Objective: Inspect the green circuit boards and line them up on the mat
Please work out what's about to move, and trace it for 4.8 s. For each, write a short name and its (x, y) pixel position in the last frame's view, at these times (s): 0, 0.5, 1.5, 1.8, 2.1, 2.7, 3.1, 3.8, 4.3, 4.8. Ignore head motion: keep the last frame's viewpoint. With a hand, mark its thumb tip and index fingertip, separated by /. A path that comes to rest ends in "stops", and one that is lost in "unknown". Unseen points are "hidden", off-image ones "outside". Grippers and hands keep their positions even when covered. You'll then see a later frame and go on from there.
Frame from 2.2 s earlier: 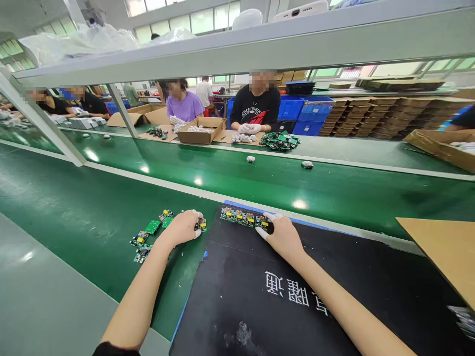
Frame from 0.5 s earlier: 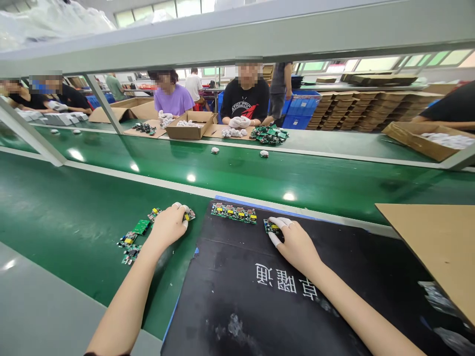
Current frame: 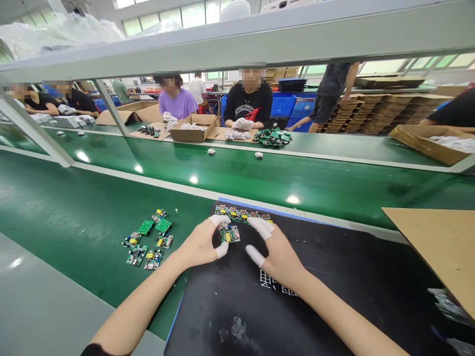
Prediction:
green circuit board: (230, 234) (273, 264) (280, 225) stops
green circuit board: (163, 226) (173, 225) (190, 222) (230, 246) (251, 269) (273, 272) (298, 247) (294, 226) stops
green circuit board: (159, 216) (159, 216) (159, 216) (159, 216) (159, 216) (174, 212) (178, 215) (188, 217) (246, 270) (292, 254)
left hand: (222, 240)/(230, 222) (177, 216)/(170, 205) (184, 219)/(196, 215) (220, 237)/(230, 228) (225, 243)/(233, 234) (175, 213)/(175, 210) (178, 215)/(181, 207) (185, 218)/(189, 208) (220, 250)/(229, 228) (142, 235)/(140, 232)
right hand: (250, 241)/(246, 217) (287, 259)/(265, 251) (279, 227)/(277, 215) (252, 249)/(250, 223) (265, 266)/(240, 260) (272, 273)/(263, 256) (304, 254)/(294, 229) (293, 230)/(287, 211) (244, 274)/(234, 256) (292, 257)/(286, 242)

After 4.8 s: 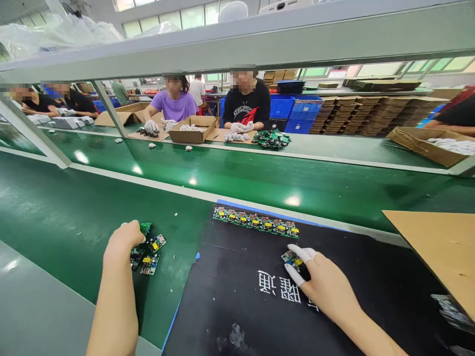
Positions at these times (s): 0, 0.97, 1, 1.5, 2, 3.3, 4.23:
green circuit board: (292, 259) (305, 229) (305, 229) (308, 234) stops
green circuit board: (138, 247) (159, 230) (159, 229) (225, 246) (240, 269) (323, 237) (323, 237)
green circuit board: (145, 228) (145, 228) (145, 228) (145, 228) hidden (228, 246) (350, 272)
left hand: (139, 238)/(138, 235) (163, 223)/(166, 215) (163, 222)/(166, 214) (224, 256)/(230, 227) (188, 214)/(190, 203) (221, 236)/(229, 230) (171, 223)/(168, 217)
right hand: (292, 262)/(286, 246) (302, 221)/(308, 218) (302, 221)/(309, 217) (245, 262)/(236, 238) (256, 273)/(232, 273) (294, 252)/(286, 227) (346, 275)/(343, 258)

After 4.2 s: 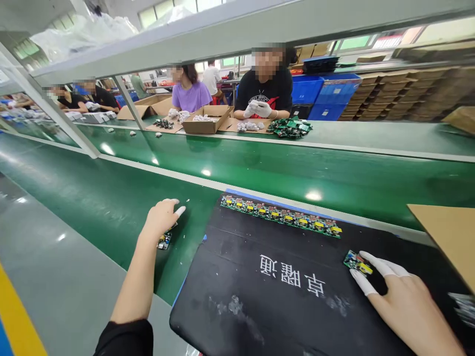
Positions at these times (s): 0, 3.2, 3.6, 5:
green circuit board: (358, 263) hidden (360, 236) (365, 235)
green circuit board: hidden hidden (342, 286) (391, 247)
green circuit board: (165, 240) hidden (319, 283) hidden
left hand: (182, 207)/(180, 202) (266, 269)/(268, 250) (332, 298)/(334, 269) (309, 275)/(318, 261)

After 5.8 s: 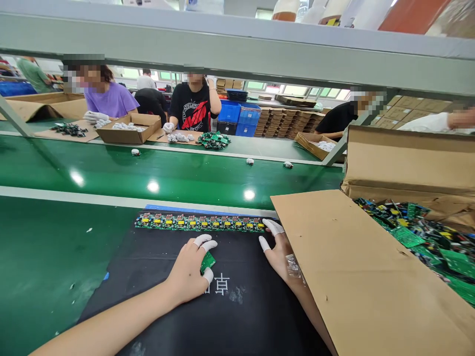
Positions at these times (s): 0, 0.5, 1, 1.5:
green circuit board: (208, 262) (219, 266) (223, 268) (234, 250)
left hand: (202, 268)/(216, 243) (215, 271)/(223, 245) (199, 242)/(212, 228) (204, 253)/(214, 231)
right hand: (263, 233)/(263, 217) (233, 275)/(225, 257) (230, 277)/(221, 262) (245, 251)/(238, 234)

